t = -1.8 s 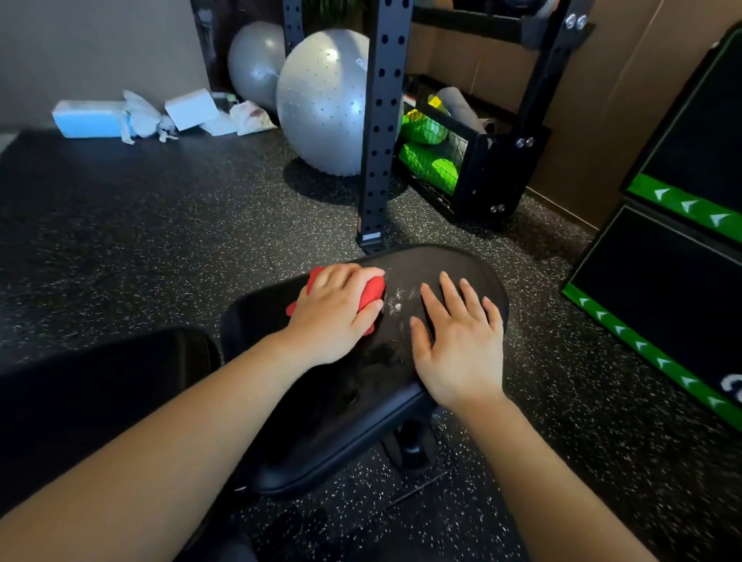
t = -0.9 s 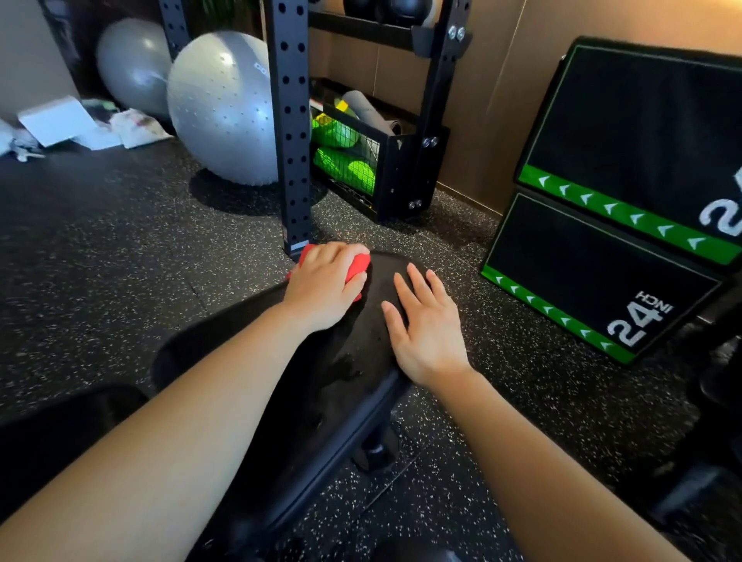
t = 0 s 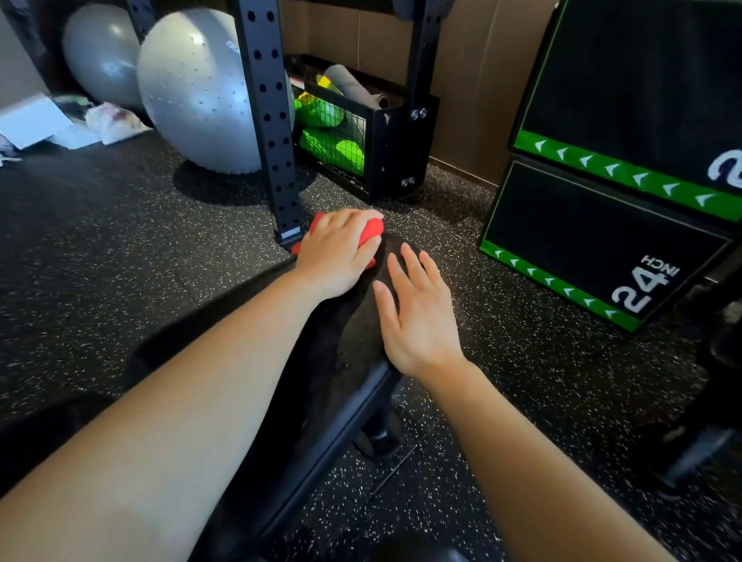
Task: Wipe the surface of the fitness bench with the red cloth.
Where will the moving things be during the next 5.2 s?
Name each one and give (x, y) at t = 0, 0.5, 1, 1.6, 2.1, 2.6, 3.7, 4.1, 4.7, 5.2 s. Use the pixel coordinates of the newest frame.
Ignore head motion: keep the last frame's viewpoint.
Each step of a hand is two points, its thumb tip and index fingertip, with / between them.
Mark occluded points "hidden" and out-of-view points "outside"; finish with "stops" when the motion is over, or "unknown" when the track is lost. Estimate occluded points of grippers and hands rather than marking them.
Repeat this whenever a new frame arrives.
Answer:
red cloth: (348, 236) (321, 299) (349, 245) (344, 264) (304, 350) (285, 383) (344, 363) (347, 346) (388, 310) (386, 305)
left hand: (375, 234)/(377, 212) (354, 303)/(357, 268) (379, 247)/(381, 219) (372, 270)/(377, 239) (293, 328)/(296, 278) (187, 374)/(192, 340) (145, 418)/(149, 384) (224, 386)/(233, 363) (307, 344)/(308, 313) (306, 346)/(308, 311)
right hand: (378, 280)/(392, 251) (381, 286)/(399, 257) (381, 279)/(417, 249) (380, 283)/(414, 250) (373, 283)/(389, 257) (245, 413)/(251, 379) (303, 376)/(322, 340) (313, 358)/(325, 320) (360, 310)/(375, 281) (367, 299)/(376, 268)

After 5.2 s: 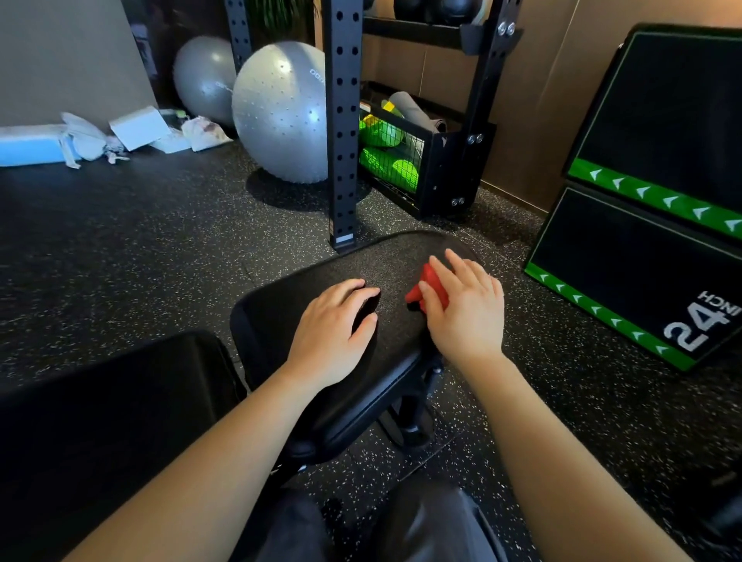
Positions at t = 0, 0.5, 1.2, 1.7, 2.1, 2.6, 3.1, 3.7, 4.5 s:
red cloth: (441, 289) (441, 289) (444, 285) (447, 263) (445, 257) (430, 276) (307, 326) (320, 342) (319, 339)
left hand: (373, 312)/(376, 286) (373, 311)/(376, 287) (373, 313)/(376, 288) (373, 313)/(376, 288) (373, 311)/(377, 287) (348, 296)/(362, 284) (232, 345)/(241, 329) (256, 364)/(266, 341) (255, 316)/(263, 298)
right hand: (427, 279)/(435, 257) (420, 282)/(437, 253) (427, 277)/(439, 252) (432, 258)/(447, 235) (429, 248)/(441, 229) (413, 274)/(419, 247) (275, 343)/(274, 309) (295, 363)/(298, 333) (297, 347)/(300, 323)

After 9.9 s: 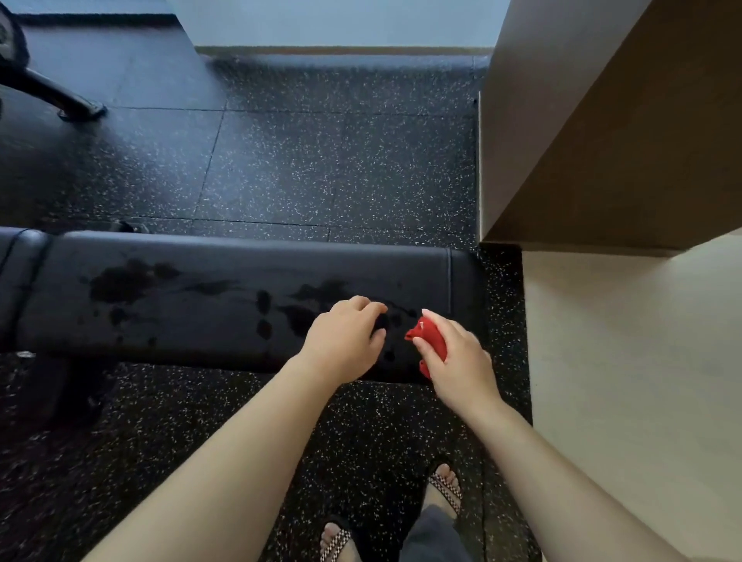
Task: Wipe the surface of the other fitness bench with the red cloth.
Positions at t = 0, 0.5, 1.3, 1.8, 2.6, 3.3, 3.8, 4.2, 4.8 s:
red cloth: (429, 342) (438, 319) (434, 290) (432, 267) (436, 281) (444, 308) (440, 262) (444, 279) (442, 299)
left hand: (384, 324)/(384, 300) (403, 302)/(404, 274) (410, 296)/(407, 265) stops
right hand: (416, 332)/(422, 305) (419, 326)/(429, 294) (422, 290)/(426, 262) (423, 265)/(428, 240) (425, 283)/(435, 254) (425, 311)/(441, 279) (431, 256)/(440, 233) (435, 271)/(442, 249) (434, 301)/(440, 269)

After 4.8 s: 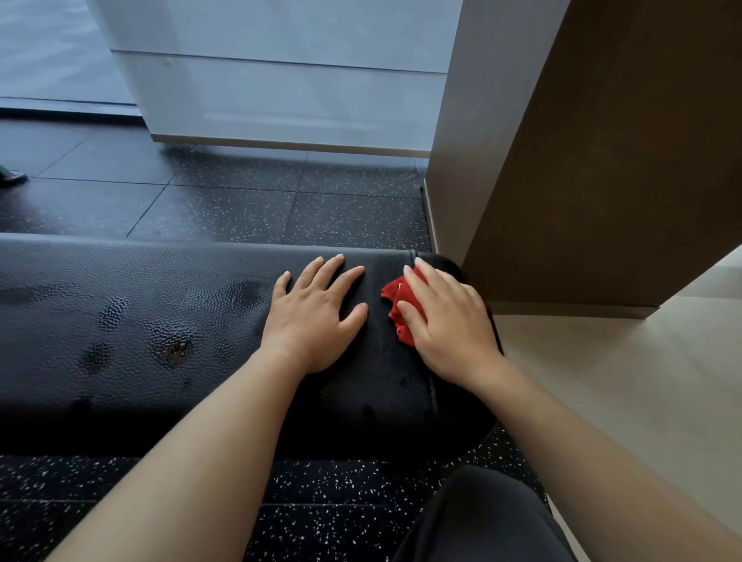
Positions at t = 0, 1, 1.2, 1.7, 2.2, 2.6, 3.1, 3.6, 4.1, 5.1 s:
red cloth: (412, 305) (413, 346) (406, 313) (388, 331) (387, 366) (380, 331) (375, 303) (355, 282) (359, 304) (373, 371)
left hand: (365, 299)/(361, 257) (364, 300)/(360, 261) (363, 300)/(360, 265) (336, 332)/(342, 288) (335, 334)/(339, 289) (335, 332)/(340, 287) (336, 333)/(337, 286) (331, 328)/(314, 277) stops
right hand: (400, 300)/(404, 265) (396, 339)/(397, 305) (390, 306)/(397, 272) (370, 319)/(375, 285) (363, 368)/(394, 308) (362, 326)/(383, 282) (352, 300)/(373, 264) (336, 276)/(353, 246) (341, 299)/(357, 263) (353, 372)/(368, 318)

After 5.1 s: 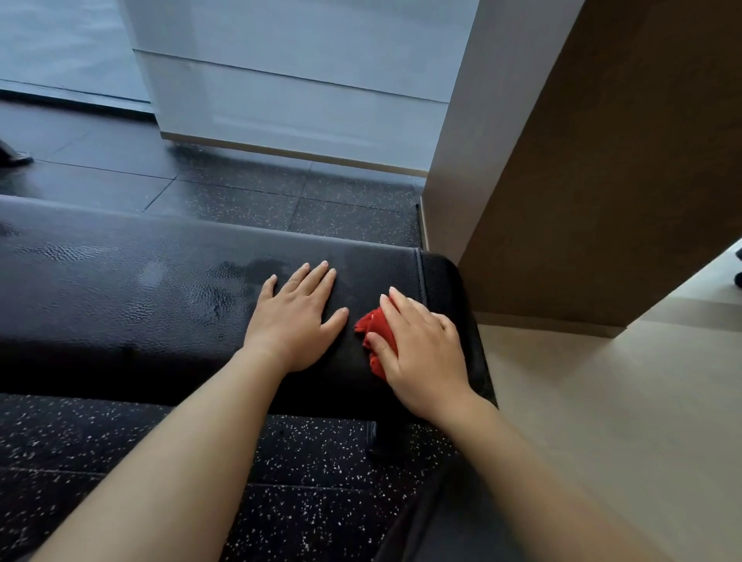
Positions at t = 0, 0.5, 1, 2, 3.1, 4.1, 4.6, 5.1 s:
red cloth: (383, 338) (387, 342) (393, 323) (344, 326) (321, 246) (300, 254) (325, 327) (294, 249)
left hand: (344, 303)/(332, 261) (345, 303)/(333, 262) (343, 305)/(334, 266) (308, 319)/(305, 273) (308, 320)/(297, 265) (280, 318)/(275, 265) stops
right hand: (369, 333)/(378, 297) (373, 334)/(386, 297) (379, 310)/(393, 283) (326, 312)/(345, 279) (308, 235)/(325, 237) (284, 245)/(300, 230) (303, 313)/(319, 280) (280, 244)/(295, 226)

